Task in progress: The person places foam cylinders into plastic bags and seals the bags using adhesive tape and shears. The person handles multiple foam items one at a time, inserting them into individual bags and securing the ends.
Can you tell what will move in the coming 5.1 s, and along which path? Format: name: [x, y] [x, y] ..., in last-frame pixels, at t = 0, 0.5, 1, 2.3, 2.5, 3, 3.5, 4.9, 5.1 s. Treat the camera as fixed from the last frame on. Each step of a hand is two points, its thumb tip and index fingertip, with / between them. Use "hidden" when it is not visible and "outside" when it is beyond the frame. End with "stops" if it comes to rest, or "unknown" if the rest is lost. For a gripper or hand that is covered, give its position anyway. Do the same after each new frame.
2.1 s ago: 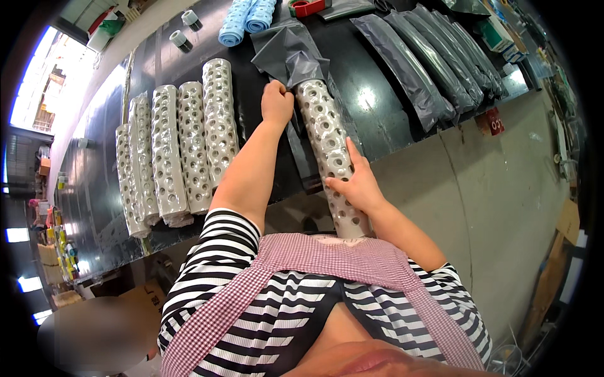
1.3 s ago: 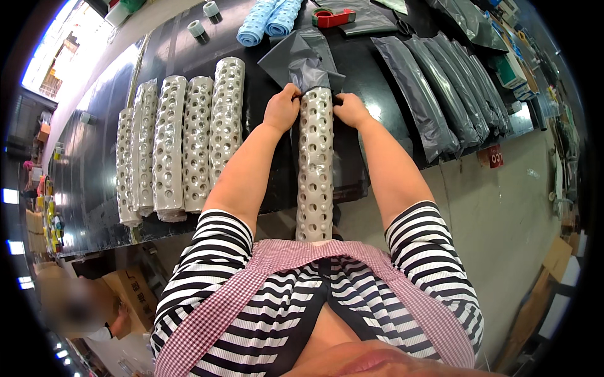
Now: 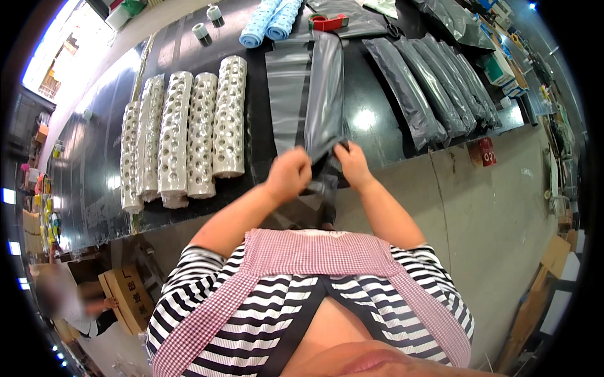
gray plastic bag: [326, 94] [325, 126] [316, 144] [326, 132] [327, 126] [332, 112] stops
left hand: [305, 165]/[304, 162] [301, 174]/[292, 163] [286, 190]/[280, 182] [284, 170]/[293, 167] [288, 166]/[291, 165] [289, 150]/[280, 144] [297, 143]/[290, 143] [301, 123]/[300, 119] [295, 114]/[293, 112]
right hand: [329, 151]/[326, 157] [323, 194]/[320, 200] [325, 198]/[321, 198] [335, 188]/[336, 180] [335, 187]/[332, 181] [332, 174]/[333, 169] [332, 183]/[331, 176] [331, 181]/[337, 176] [331, 181]/[337, 176]

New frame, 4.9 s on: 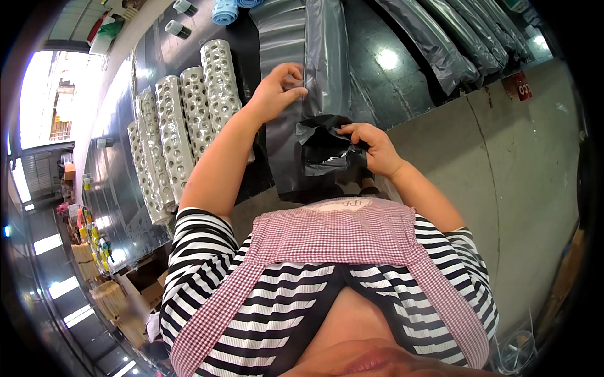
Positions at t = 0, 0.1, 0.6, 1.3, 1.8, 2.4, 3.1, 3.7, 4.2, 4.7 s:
gray plastic bag: [327, 75] [329, 73] [329, 77] [326, 78] [327, 57] [327, 44] [389, 26] stops
perforated beige foam cylinder: [222, 92] [222, 92] [222, 92] [222, 92] [222, 92] [222, 92] [237, 91] [390, 90] [384, 110] [345, 114]
gray plastic bag: [281, 108] [281, 108] [281, 108] [281, 108] [281, 108] [281, 108] [281, 108] [318, 71] [315, 75] [297, 65]
left hand: [300, 90]/[298, 86] [292, 81]/[289, 79] [323, 67]/[321, 56] [301, 136]/[308, 129] [301, 96]/[291, 115] [320, 101]/[311, 85] [250, 110]/[223, 94] [329, 89]/[326, 57] [331, 115]/[331, 112] [326, 112]/[328, 106]
right hand: [350, 149]/[355, 142] [350, 148]/[355, 142] [349, 149]/[354, 141] [350, 141]/[355, 137] [354, 100]/[357, 119] [318, 79]/[356, 58] [335, 102]/[336, 76] [427, 121]/[385, 108] [410, 152]/[387, 125] [380, 152]/[353, 125]

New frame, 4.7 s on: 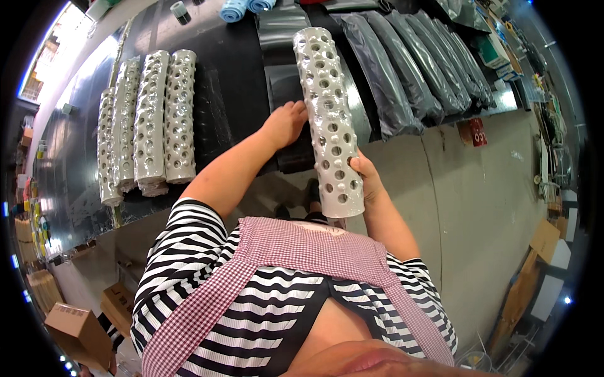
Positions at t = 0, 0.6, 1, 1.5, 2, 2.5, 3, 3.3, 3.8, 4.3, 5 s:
perforated beige foam cylinder: [328, 121] [302, 87] stops
gray plastic bag: [283, 75] [271, 65] [267, 64] [272, 70] [267, 50] stops
red tape dispenser: outside outside outside outside [335, 85] [336, 95] [341, 90] [348, 39] [333, 10] [311, 11] [311, 11]
left hand: [301, 122]/[304, 117] [290, 143]/[288, 134] [294, 147]/[292, 136] [292, 143]/[291, 133] [274, 41]/[304, 71] [311, 64]/[315, 72] [319, 35]/[317, 37] [359, 79]/[369, 70] [309, 97]/[310, 96] [314, 83]/[317, 83] [301, 92]/[301, 90]
right hand: [355, 157]/[330, 134] [327, 35]/[326, 35] outside/[314, 0] outside [357, 103]/[351, 80] [360, 131]/[351, 99] [352, 129]/[347, 92] [356, 39]/[359, 27] [329, 10]/[336, 11] [322, 103]/[317, 102] [314, 134]/[328, 110]

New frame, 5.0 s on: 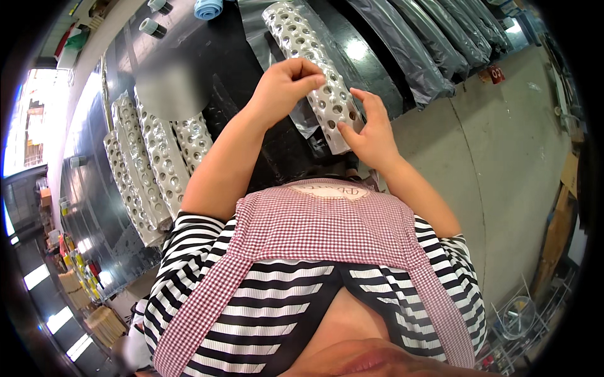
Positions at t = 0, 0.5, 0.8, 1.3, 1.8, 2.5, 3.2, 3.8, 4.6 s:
perforated beige foam cylinder: [316, 75] [314, 75] [312, 76] [314, 77] [313, 77] [312, 77] [315, 74] [407, 131] [382, 153]
gray plastic bag: [268, 52] [268, 52] [268, 52] [268, 52] [268, 52] [268, 52] [268, 52] [301, 60] [301, 51]
left hand: [322, 82]/[320, 78] [319, 69]/[314, 62] [318, 72]/[317, 63] [315, 71]/[313, 63] [317, 70]/[314, 58] [313, 48]/[290, 23] [331, 114]/[290, 71] [327, 122]/[326, 119] [333, 91]/[333, 85]
right hand: [346, 122]/[356, 93] [336, 129]/[348, 96] [337, 113]/[349, 83] [318, 78]/[337, 61] [317, 83]/[335, 66] [322, 80]/[334, 69] [323, 65]/[328, 67] [413, 191]/[421, 129] [411, 200]/[403, 173]

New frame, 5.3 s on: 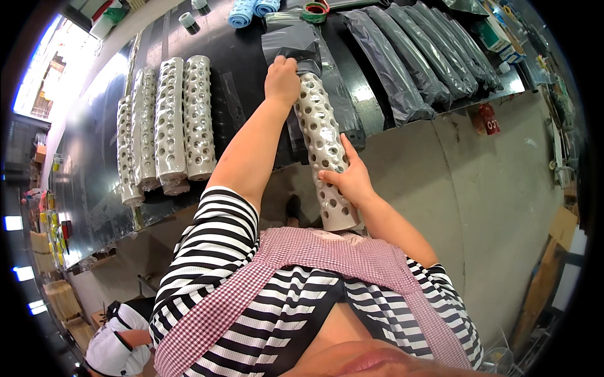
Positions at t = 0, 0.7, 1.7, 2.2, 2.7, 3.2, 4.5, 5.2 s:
perforated beige foam cylinder: [324, 151] [287, 140] [311, 128] [315, 117] [315, 117] [319, 129] hidden hidden
gray plastic bag: [292, 47] [258, 44] [263, 43] [271, 40] [281, 46] [289, 59] [316, 93] [317, 89]
left hand: [290, 73]/[291, 70] [278, 89]/[277, 85] [284, 76]/[284, 76] [287, 74]/[285, 74] [283, 82]/[280, 79] [283, 99]/[281, 98] [329, 170]/[318, 151] [311, 137]/[298, 120]
right hand: [323, 175]/[342, 139] [313, 140]/[329, 119] [324, 74]/[333, 76] [322, 67]/[316, 67] [312, 78]/[310, 79] [325, 98]/[323, 98] [334, 167]/[338, 167] [342, 168]/[344, 169]

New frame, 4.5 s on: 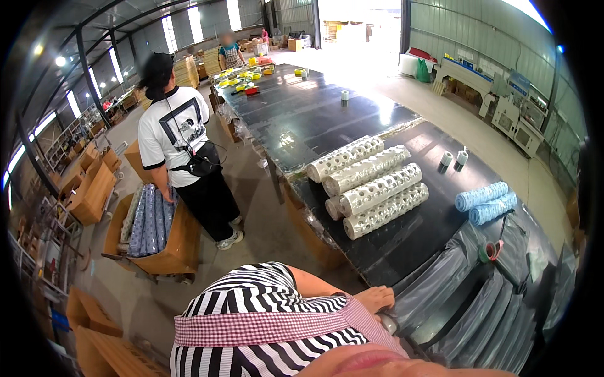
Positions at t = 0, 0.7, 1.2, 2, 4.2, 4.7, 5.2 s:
gray plastic bag: [436, 281] [438, 282] [443, 271] [425, 283] [424, 283] [427, 284] [434, 284]
left hand: [378, 318]/[391, 305] [396, 298]/[406, 284] [398, 292]/[400, 282] [363, 304]/[367, 299] [360, 323]/[364, 324] [369, 336]/[372, 333] [384, 304]/[381, 305]

